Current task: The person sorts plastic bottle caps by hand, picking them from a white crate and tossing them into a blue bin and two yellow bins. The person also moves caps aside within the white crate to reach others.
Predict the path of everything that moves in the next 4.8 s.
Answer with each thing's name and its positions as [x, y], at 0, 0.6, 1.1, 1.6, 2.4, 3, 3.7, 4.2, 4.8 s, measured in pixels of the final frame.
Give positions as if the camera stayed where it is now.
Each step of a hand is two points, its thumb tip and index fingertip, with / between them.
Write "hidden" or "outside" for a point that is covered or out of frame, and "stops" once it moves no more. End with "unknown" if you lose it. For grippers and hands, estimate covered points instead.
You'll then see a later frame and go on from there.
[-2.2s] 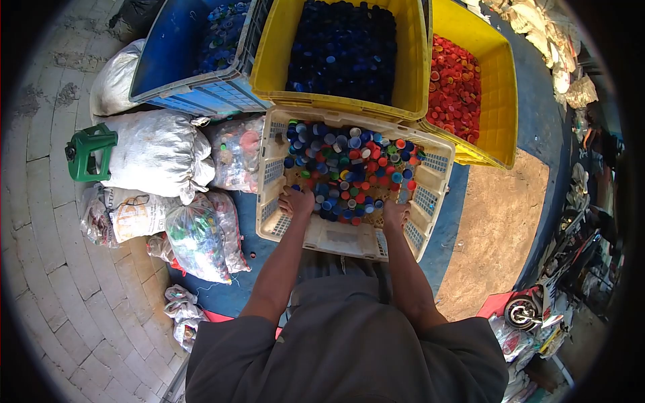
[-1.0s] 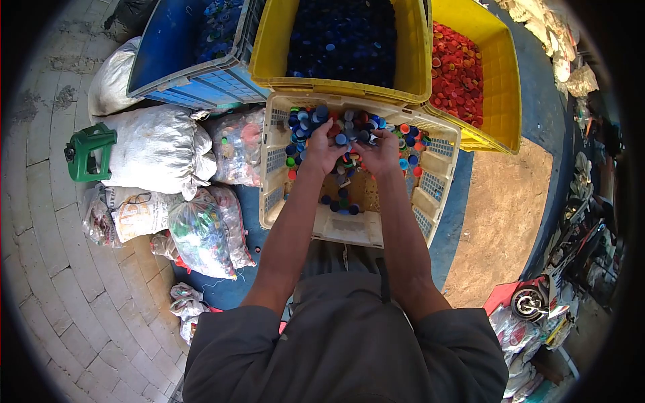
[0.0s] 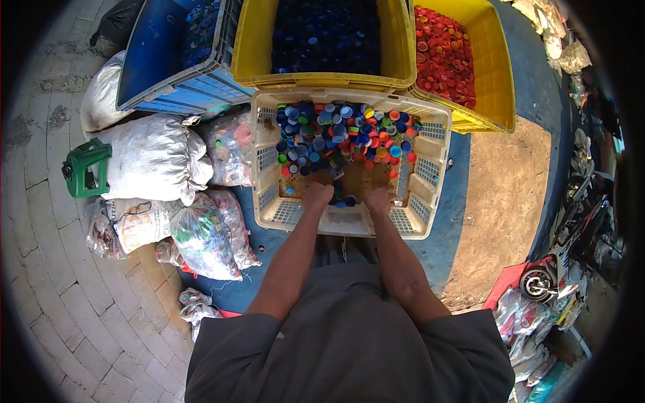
small heap of dark blue and green caps: [342, 196] [337, 186] [336, 182] [347, 124] hidden hidden hidden hidden hidden
handful of dark blue bottle caps: hidden hidden hidden hidden hidden [335, 131] [326, 159] [317, 183] [320, 142]
handful of dark blue bottle caps: hidden hidden hidden hidden [353, 133] [382, 175] [365, 144] [356, 134] [373, 178]
left hand: [328, 188]/[310, 186] [329, 184]/[309, 182] [328, 171]/[335, 172] [321, 116]/[329, 119] [321, 160]/[322, 161] [348, 129]/[329, 134] [329, 156]/[321, 152] [319, 168]/[316, 170] [328, 147]/[314, 135]
right hand: [367, 193]/[391, 190] [348, 185]/[374, 185] [346, 171]/[339, 172] [373, 132]/[364, 130] [351, 141]/[355, 124] [371, 175]/[381, 168] [362, 149]/[365, 135] [356, 140]/[357, 123] [380, 174]/[373, 165]

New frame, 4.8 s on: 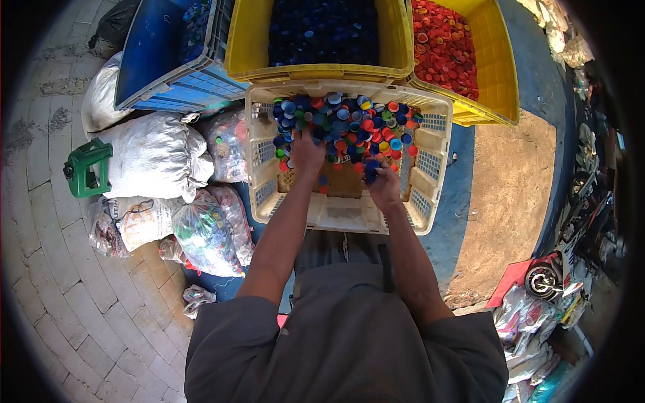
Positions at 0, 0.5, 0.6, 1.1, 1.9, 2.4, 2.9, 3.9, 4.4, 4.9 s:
handful of dark blue bottle caps: [316, 135] [313, 138] [313, 147] [318, 176] [328, 153] hidden hidden hidden hidden hidden
handful of dark blue bottle caps: [371, 171] [378, 156] [372, 150] [363, 135] [366, 153] hidden hidden hidden hidden hidden
handful of red bottle caps: hidden hidden hidden hidden hidden hidden hidden [388, 132] [401, 190] [392, 183]
left hand: [325, 140]/[310, 128] [328, 140]/[313, 131] [328, 144]/[314, 138] [323, 161]/[317, 158] [319, 141]/[333, 138] [269, 44]/[303, 49] [302, 170]/[309, 178] [326, 175]/[328, 177] [358, 179]/[361, 162] [355, 174]/[349, 162]
right hand: [378, 168]/[371, 158] [364, 156]/[372, 145] [363, 150]/[369, 136] [363, 141]/[366, 127] [378, 157]/[366, 138] [404, 67]/[398, 53] [375, 151]/[381, 148] [380, 129]/[387, 129] [405, 187]/[403, 177] [384, 181]/[387, 178]

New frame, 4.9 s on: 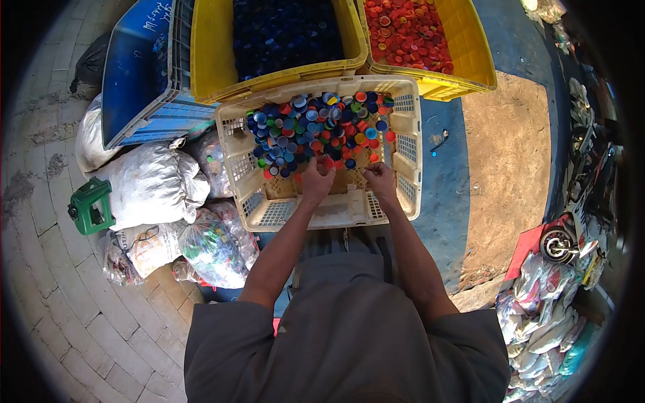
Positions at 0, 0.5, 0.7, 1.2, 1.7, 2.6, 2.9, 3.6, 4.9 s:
handful of red bottle caps: [324, 166] [304, 192] [305, 190] [311, 158] [314, 171] [291, 185] [307, 180] [328, 141] [400, 12]
handful of red bottle caps: [372, 172] [365, 166] [362, 164] [356, 158] [368, 170] [321, 158] [339, 156] [376, 173] [437, 31]
left hand: [333, 170]/[325, 160] [304, 185]/[300, 181] [306, 178]/[303, 182] [320, 155]/[312, 158] [312, 162]/[312, 163] [283, 173]/[290, 174] [310, 158]/[311, 163] [340, 141]/[330, 146] outside/[383, 18]
right hand: [363, 173]/[366, 169] [336, 173]/[344, 154] [337, 168]/[343, 153] [350, 161]/[354, 162] [371, 158]/[370, 157] [318, 161]/[318, 153] [334, 161]/[338, 154] [377, 168]/[372, 160] [469, 62]/[445, 47]

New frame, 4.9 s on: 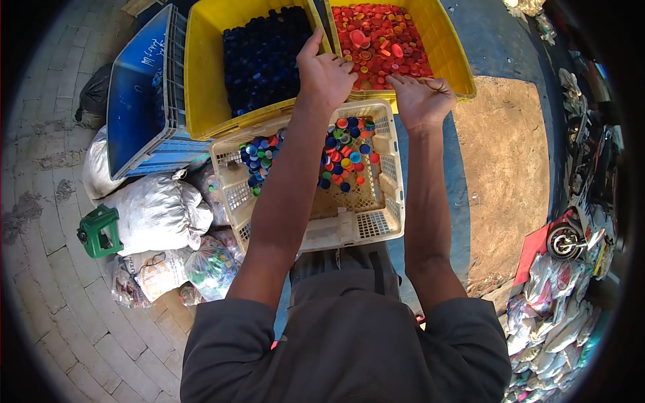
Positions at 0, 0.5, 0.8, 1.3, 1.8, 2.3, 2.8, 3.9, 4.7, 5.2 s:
handful of red and orange bottle caps: hidden hidden hidden hidden [323, 171] [331, 168] [327, 178] [305, 192] [332, 179] [323, 187]
handful of red and orange bottle caps: hidden hidden [335, 161] [357, 169] [364, 184] [365, 186] [362, 184] [358, 157] [368, 188] [360, 190]
left hand: [318, 34]/[346, 48] [297, 184]/[307, 187] [308, 194]/[313, 197] [330, 179]/[320, 174] [332, 167]/[322, 169] [340, 166]/[329, 170] [326, 173]/[327, 168] [297, 184]/[305, 181] [336, 182]/[332, 167] [327, 173]/[330, 173]
right hand: [429, 77]/[409, 66] [339, 169]/[344, 157] [332, 163]/[337, 151] [348, 172]/[358, 162] [355, 186]/[364, 180] [358, 189]/[366, 182] [364, 186]/[361, 174] [350, 159]/[358, 149] [373, 183]/[368, 173] [368, 187]/[360, 175]

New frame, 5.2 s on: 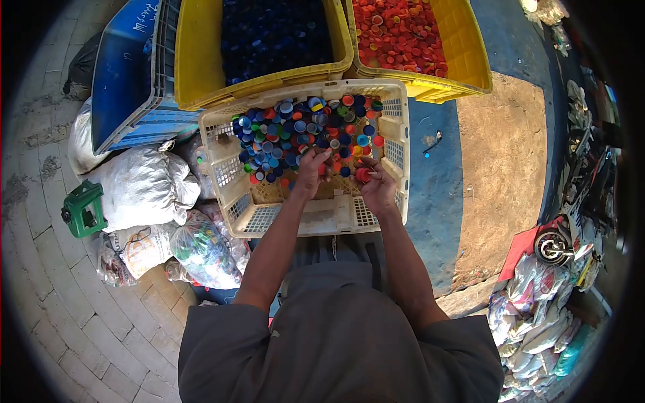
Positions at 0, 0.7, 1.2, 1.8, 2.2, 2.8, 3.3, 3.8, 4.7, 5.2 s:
handful of red and orange bottle caps: [322, 168] [376, 63] hidden hidden hidden hidden hidden hidden hidden hidden
handful of red and orange bottle caps: [363, 175] [411, 72] hidden hidden hidden hidden hidden hidden hidden hidden
handful of dark blue bottle caps: hidden hidden hidden hidden hidden [277, 118] [277, 139] [279, 195] [282, 196] [284, 190]
handful of dark blue bottle caps: hidden hidden hidden hidden [289, 131] [336, 169] [335, 167] [307, 117] [296, 142] [298, 140]
left hand: [328, 153]/[331, 154] [363, 39]/[385, 49] [259, 149]/[272, 152] [260, 194]/[267, 191] [266, 186]/[273, 184] [290, 118]/[268, 116] [286, 135]/[274, 131] [273, 185]/[276, 185] [271, 188]/[275, 181] [283, 178]/[281, 177]
right hand: [372, 173]/[364, 159] [447, 106]/[424, 74] [355, 150]/[358, 140] [291, 140]/[290, 121] [291, 139]/[288, 124] [339, 177]/[333, 160] [336, 154]/[332, 155] [299, 122]/[303, 111] [296, 149]/[294, 136] [305, 144]/[296, 131]

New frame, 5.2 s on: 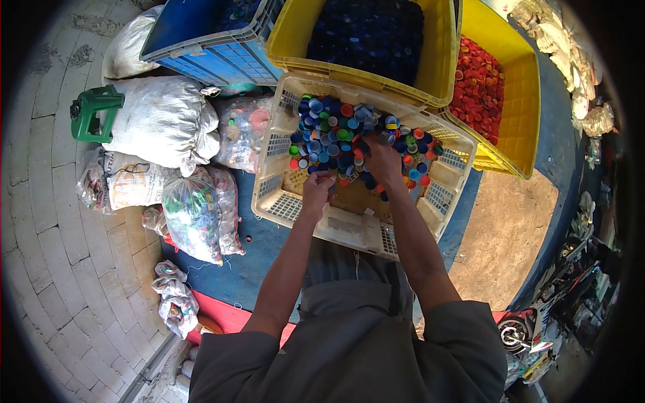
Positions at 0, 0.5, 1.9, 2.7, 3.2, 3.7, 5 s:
handful of dark blue bottle caps: [329, 188] [333, 166] [352, 183] [363, 184] [368, 171] [368, 161] hidden
handful of dark blue bottle caps: [364, 147] [395, 171] [406, 151] [410, 189] [401, 183] [405, 169] hidden
left hand: [334, 176]/[330, 174] [335, 159]/[337, 160] [364, 188]/[360, 181] [365, 170]/[368, 168] [360, 163]/[373, 155] [366, 155]/[374, 144] [310, 179]/[314, 181]
right hand: [368, 154]/[366, 139] [401, 167]/[392, 155] [403, 153]/[408, 140] [422, 199]/[412, 172] [414, 194]/[404, 165] [412, 177]/[407, 151] [362, 155]/[367, 140]

